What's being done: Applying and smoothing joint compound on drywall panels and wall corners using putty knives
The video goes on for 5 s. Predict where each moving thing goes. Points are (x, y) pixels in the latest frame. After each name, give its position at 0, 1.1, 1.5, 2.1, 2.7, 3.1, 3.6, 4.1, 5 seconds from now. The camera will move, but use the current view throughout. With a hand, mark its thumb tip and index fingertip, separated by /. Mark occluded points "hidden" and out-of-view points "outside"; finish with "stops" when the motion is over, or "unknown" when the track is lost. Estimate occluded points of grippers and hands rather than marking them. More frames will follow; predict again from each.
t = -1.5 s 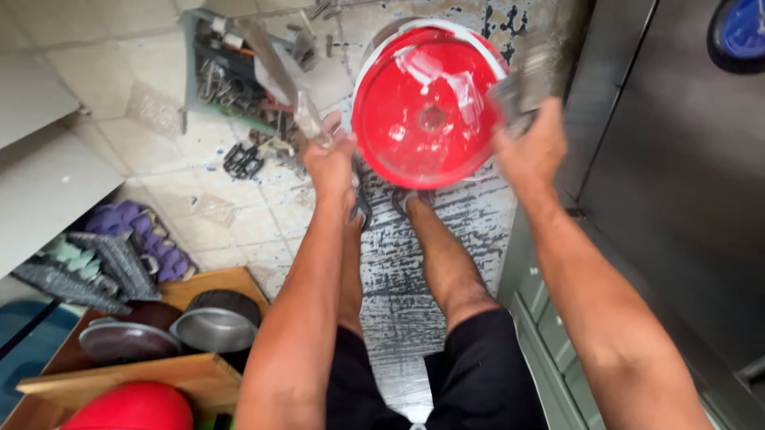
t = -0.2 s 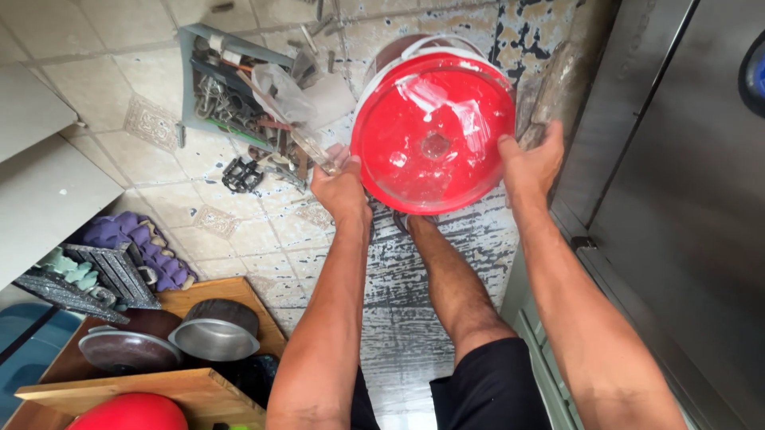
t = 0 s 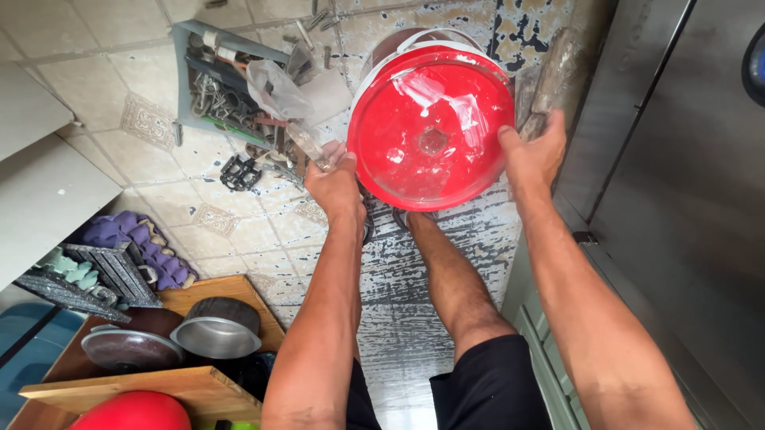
red bucket lid: (433, 131) (434, 136) (434, 136) (434, 136) (433, 143) (449, 150) (435, 158) (398, 199) (399, 198)
joint compound bucket: (428, 103) (428, 103) (428, 103) (428, 103) (428, 103) (433, 137) (420, 148) (385, 184) (398, 187)
wide putty knife: (290, 122) (287, 161) (302, 114) (336, 82) (327, 90) stops
narrow putty knife: (527, 102) (520, 209) hidden hidden hidden hidden hidden hidden hidden
rusty scraper with dark handle: (553, 74) (559, 146) hidden hidden hidden hidden hidden (456, 175) (456, 175)
left hand: (352, 153)/(335, 143) (338, 205)/(333, 204) (320, 178)/(314, 183) (341, 123)/(335, 118) (363, 126)/(364, 94) (380, 144)/(376, 127) (363, 167)/(359, 166) (335, 208)/(329, 198) (366, 156)/(369, 143)
right hand: (501, 126)/(531, 120) (519, 173)/(530, 164) (501, 179)/(505, 181) (519, 152)/(515, 150) (491, 111)/(503, 86) (526, 134)/(528, 125) (510, 126)/(518, 128) (461, 152)/(468, 162) (459, 166)/(467, 162)

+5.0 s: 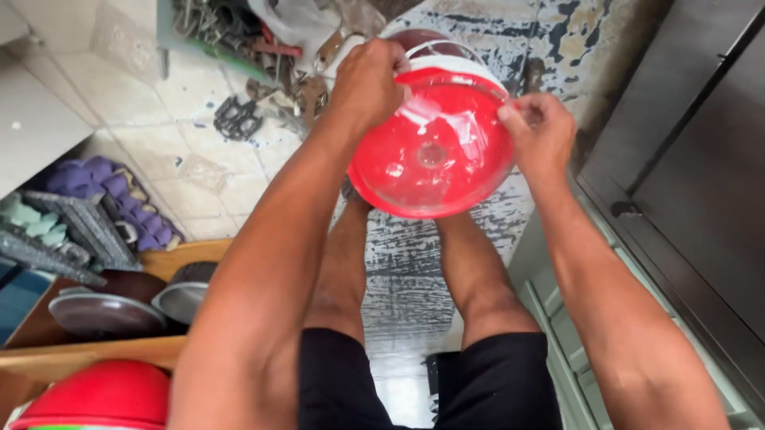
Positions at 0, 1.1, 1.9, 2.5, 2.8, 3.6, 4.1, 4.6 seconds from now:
red bucket lid: (433, 146) (422, 146) (433, 148) (435, 162) (429, 181) (377, 231) (262, 213) hidden
left hand: (397, 91)/(402, 75) (351, 179)/(345, 157) (358, 172)/(347, 170) (355, 167)/(343, 171) (355, 167)/(345, 170) (283, 180)/(309, 164) (183, 303)/(185, 270) (354, 312)/(339, 287)
right hand: (506, 110)/(516, 107) (486, 182)/(497, 171) (467, 205)/(472, 206) (467, 236)/(476, 238) (451, 254)/(469, 251) (410, 301)/(421, 283) (350, 269)/(363, 264) unknown

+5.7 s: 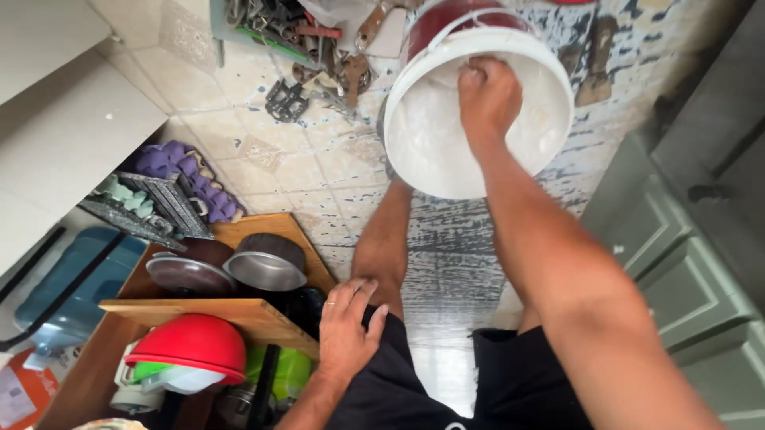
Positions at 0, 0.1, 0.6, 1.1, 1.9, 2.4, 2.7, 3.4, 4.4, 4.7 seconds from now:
wide putty knife: (375, 19) (375, 19) (375, 19) (375, 19) outside (379, 13) (310, 152) (326, 209) (323, 210) (329, 208)
narrow putty knife: (569, 60) hidden hidden hidden (590, 109) (494, 179) (459, 123) (432, 108) (434, 111) (498, 71)
thin plastic liner sheet: (460, 84) (464, 83) (526, 127) stops
left hand: (385, 306)/(376, 283) (384, 302)/(373, 278) (364, 296)/(357, 275) (362, 107)/(364, 98) (374, 27)/outside (356, 60)/(362, 22) (333, 231)/(321, 219) (356, 265)/(336, 259) stops
right hand: (466, 75)/(474, 61) (487, 83)/(485, 80) (572, 151)/(570, 146) (587, 157)/(598, 152) (588, 137)/(594, 127) (514, 205)/(510, 178) (456, 136)/(457, 124) (443, 133)/(445, 129) (450, 127)/(450, 128) (490, 88)/(492, 95)

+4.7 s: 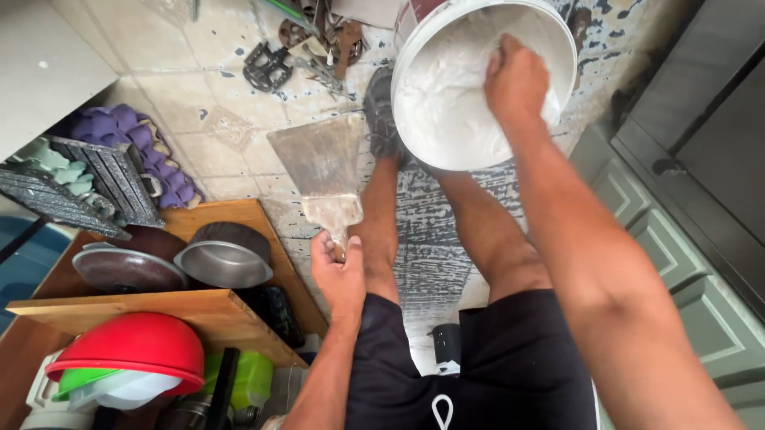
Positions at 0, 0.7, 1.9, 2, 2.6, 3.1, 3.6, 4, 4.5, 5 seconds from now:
narrow putty knife: (500, 45) (446, 61) (512, 44) (485, 32) (458, 49) (503, 44) (453, 44) (468, 57) (457, 48) (463, 43)
right hand: (496, 57)/(497, 64) (461, 74)/(459, 83) (508, 62)/(505, 54) (488, 58)/(484, 50) (475, 62)/(476, 73) (505, 60)/(496, 68) (471, 57)/(468, 60) (478, 58)/(464, 63) (467, 72)/(467, 63) (480, 53)/(477, 53)

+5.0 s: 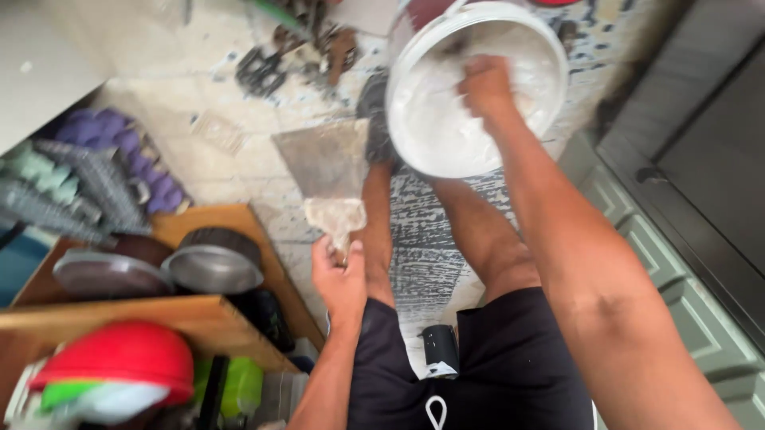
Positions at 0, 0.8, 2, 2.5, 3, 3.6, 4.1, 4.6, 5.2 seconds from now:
wide putty knife: (327, 179) (332, 186) (335, 184) (334, 181) (337, 182) (339, 184) (343, 186) (415, 149) (456, 211)
narrow putty knife: (459, 54) (496, 74) (447, 97) (525, 102) (515, 112) (530, 153) (546, 162) (501, 188) (608, 205)
left hand: (355, 246)/(336, 239) (357, 248)/(339, 242) (360, 249)/(338, 241) (360, 250)/(340, 242) (361, 250)/(340, 242) (363, 251)/(345, 245) (368, 253)/(349, 246) (393, 237)/(377, 216) (351, 267)/(338, 234)
right hand: (476, 64)/(473, 64) (504, 85)/(507, 98) (464, 112)/(460, 109) (533, 126)/(534, 111) (519, 134)/(519, 126) (558, 168)/(561, 167) (562, 176)/(557, 169) (524, 219)/(537, 188) (660, 202)/(686, 185)

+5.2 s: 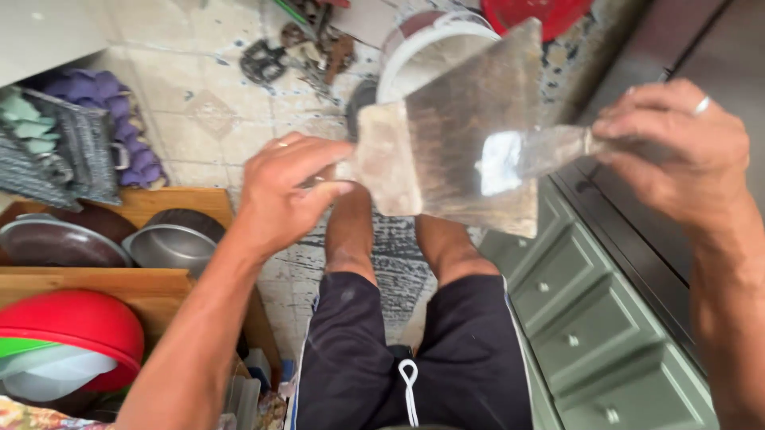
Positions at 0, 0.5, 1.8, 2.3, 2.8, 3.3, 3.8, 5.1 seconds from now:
wide putty knife: (445, 141) (429, 161) (339, 174) (350, 178) (345, 175) (356, 173) (404, 161) (341, 172)
narrow putty knife: (552, 149) (606, 161) hidden (538, 126) (509, 126) (511, 132) (492, 172) (505, 119)
left hand: (357, 185)/(351, 153) (343, 198)/(340, 167) (306, 229)/(291, 211) (315, 233)/(302, 215) (311, 230)/(298, 211) (320, 231)/(307, 211) (345, 201)/(343, 175) (293, 221)/(281, 200)
right hand: (586, 146)/(601, 130) (655, 184)/(643, 155) (552, 80)/(558, 94) (567, 127)/(576, 141) (545, 135)/(548, 139) (539, 143)/(543, 149) (543, 185)/(545, 167) (542, 130)/(542, 136)

